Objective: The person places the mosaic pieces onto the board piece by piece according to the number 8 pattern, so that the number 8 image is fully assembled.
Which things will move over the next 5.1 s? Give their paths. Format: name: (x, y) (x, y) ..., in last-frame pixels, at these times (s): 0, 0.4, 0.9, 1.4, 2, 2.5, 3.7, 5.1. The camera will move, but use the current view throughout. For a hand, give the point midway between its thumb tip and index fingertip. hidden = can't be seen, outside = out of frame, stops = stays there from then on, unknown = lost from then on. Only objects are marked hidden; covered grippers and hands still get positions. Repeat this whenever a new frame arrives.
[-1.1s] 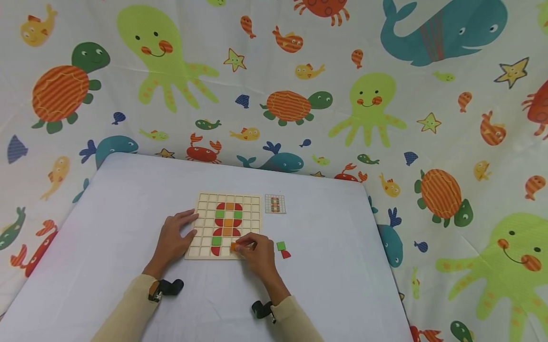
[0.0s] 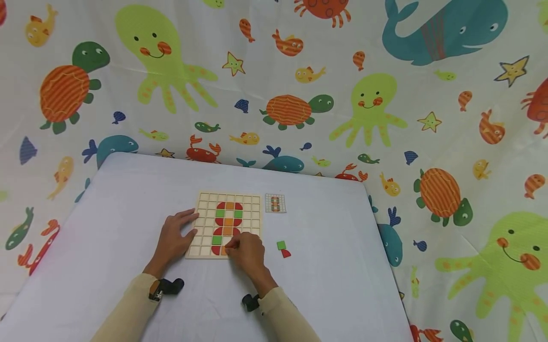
green square mosaic tile: (281, 245) (281, 245) (281, 245) (281, 245) (280, 245) (276, 247) (237, 241) (236, 240)
right hand: (220, 249) (222, 246) (260, 239) (276, 244) (275, 246) (273, 246) (234, 238) (277, 257)

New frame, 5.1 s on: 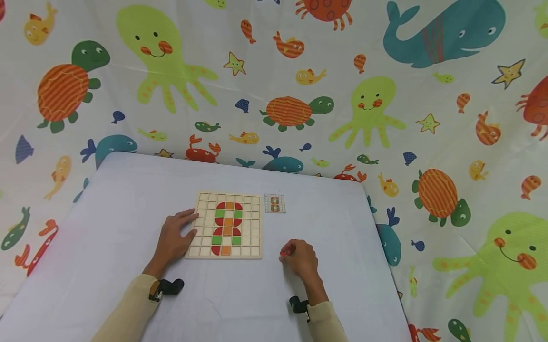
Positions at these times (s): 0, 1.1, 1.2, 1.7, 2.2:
red quarter-circle mosaic tile: (283, 254) (258, 249) (253, 247) (237, 248) (235, 249)
right hand: (277, 257) (255, 247) (251, 246) (233, 246) (233, 249)

